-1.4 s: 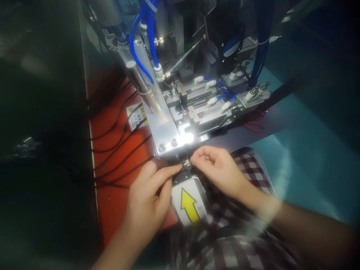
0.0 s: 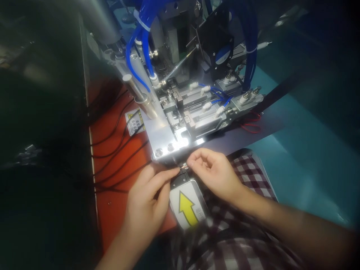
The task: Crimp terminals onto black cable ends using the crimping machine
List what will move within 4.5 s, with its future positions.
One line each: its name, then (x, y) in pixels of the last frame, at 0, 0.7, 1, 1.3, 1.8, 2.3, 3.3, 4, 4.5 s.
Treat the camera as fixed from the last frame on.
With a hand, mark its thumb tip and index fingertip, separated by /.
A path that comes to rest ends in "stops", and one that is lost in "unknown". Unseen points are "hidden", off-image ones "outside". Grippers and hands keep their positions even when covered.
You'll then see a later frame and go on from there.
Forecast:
black cable: (114, 191) (114, 190) (114, 190) (117, 188) (120, 186) (116, 187) (118, 190) (121, 186) (123, 184)
left hand: (167, 179)/(180, 172) (168, 181)/(179, 172) (168, 180)/(179, 171) (167, 180)/(179, 171) (166, 179)/(182, 171) (166, 179)/(178, 173) (166, 183)/(184, 169) stops
right hand: (189, 163)/(188, 167) (189, 162)/(189, 167) (187, 163)/(197, 173) (195, 158)/(194, 165) (187, 160)/(195, 171) (188, 162)/(190, 169) (196, 158)/(193, 167) (190, 165)/(192, 170) (190, 166)/(192, 168)

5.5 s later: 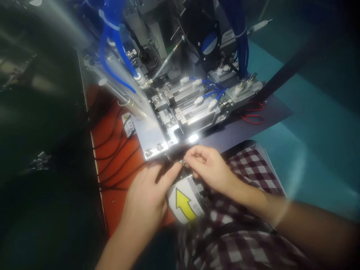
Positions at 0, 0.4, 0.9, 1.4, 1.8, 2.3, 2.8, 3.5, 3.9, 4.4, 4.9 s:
black cable: (114, 189) (112, 191) (111, 193) (106, 196) (108, 195) (105, 201) (105, 199) (103, 198) (92, 202) (93, 205) (94, 199)
left hand: (162, 178)/(179, 163) (161, 180)/(175, 165) (163, 180)/(178, 166) (159, 181)/(177, 170) (161, 181)/(177, 167) (160, 182)/(174, 170) (159, 182)/(172, 172) (157, 181)/(167, 177) (143, 191)/(155, 186) (140, 191)/(151, 185) (140, 191)/(151, 185)
right hand: (185, 159)/(186, 165) (187, 154)/(187, 164) (183, 160)/(188, 165) (180, 158)/(188, 167) (180, 158)/(188, 168) (182, 160)/(186, 166) (189, 162)/(184, 159) (192, 171)/(181, 167) (191, 169)/(181, 168) (183, 162)/(190, 171) (185, 164)/(189, 169)

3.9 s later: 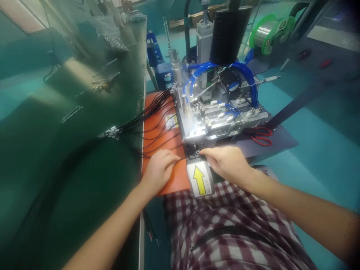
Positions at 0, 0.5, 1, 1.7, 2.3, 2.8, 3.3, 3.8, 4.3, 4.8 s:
left hand: (175, 161)/(182, 160) (172, 161)/(179, 160) (171, 162)/(178, 160) (172, 160)/(178, 160) (162, 161)/(168, 163) (158, 168)/(170, 163) (158, 169)/(171, 161) (159, 168)/(171, 162) (157, 161)/(168, 155) (157, 159)/(167, 156)
right hand: (208, 155)/(200, 155) (203, 150)/(207, 157) (204, 152)/(207, 155) (199, 153)/(204, 154) (239, 178)/(239, 183) (236, 188)/(241, 196) (237, 188)/(243, 198) (236, 192)/(241, 201) (235, 197)/(239, 204) (230, 203)/(235, 210)

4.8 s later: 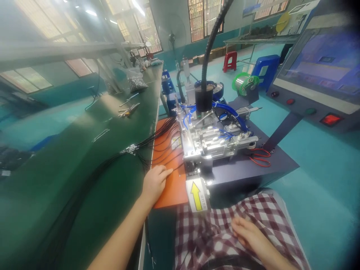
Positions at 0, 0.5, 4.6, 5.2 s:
right hand: (228, 222)/(234, 232) (228, 228)/(236, 237) (230, 230)/(228, 224) (226, 224)/(225, 218)

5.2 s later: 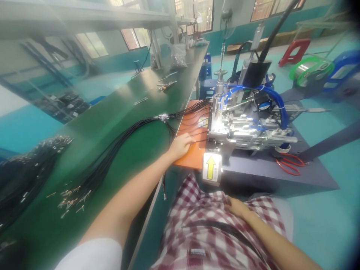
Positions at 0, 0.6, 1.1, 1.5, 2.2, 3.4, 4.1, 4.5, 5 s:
black cable: hidden (168, 154) (178, 126) (185, 135) stops
left hand: (195, 146)/(196, 140) (167, 172)/(162, 178) (184, 137)/(192, 136) (211, 148)/(216, 150) (214, 149)/(217, 151) (211, 145)/(211, 152) (218, 142)/(215, 145) (215, 142)/(211, 145) (214, 142)/(211, 144)
right hand: (224, 206)/(225, 203) (220, 204)/(217, 204) (221, 172)/(217, 177) (219, 148)/(217, 151) (219, 146)/(218, 149) (217, 145)/(217, 148) (217, 146)/(217, 151) (218, 147)/(216, 148) (216, 144)/(215, 148)

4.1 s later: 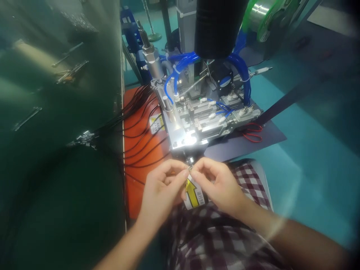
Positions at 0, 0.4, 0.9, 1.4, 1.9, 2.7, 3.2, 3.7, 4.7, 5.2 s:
left hand: (192, 170)/(189, 172) (186, 167)/(182, 171) (186, 169)/(182, 171) (184, 170)/(181, 171) (185, 171)/(182, 171) (189, 174)/(186, 176) (189, 175)/(187, 177) (190, 175)/(189, 177) (193, 180)/(185, 178) (192, 180)/(186, 179)
right hand: (192, 172)/(194, 181) (192, 169)/(191, 171) (188, 167)/(189, 173) (190, 167)/(188, 170) (189, 172)/(189, 175) (193, 172)/(194, 176) (193, 176)/(195, 181) (194, 176)/(194, 177) (193, 182)/(195, 182) (191, 184)/(195, 183)

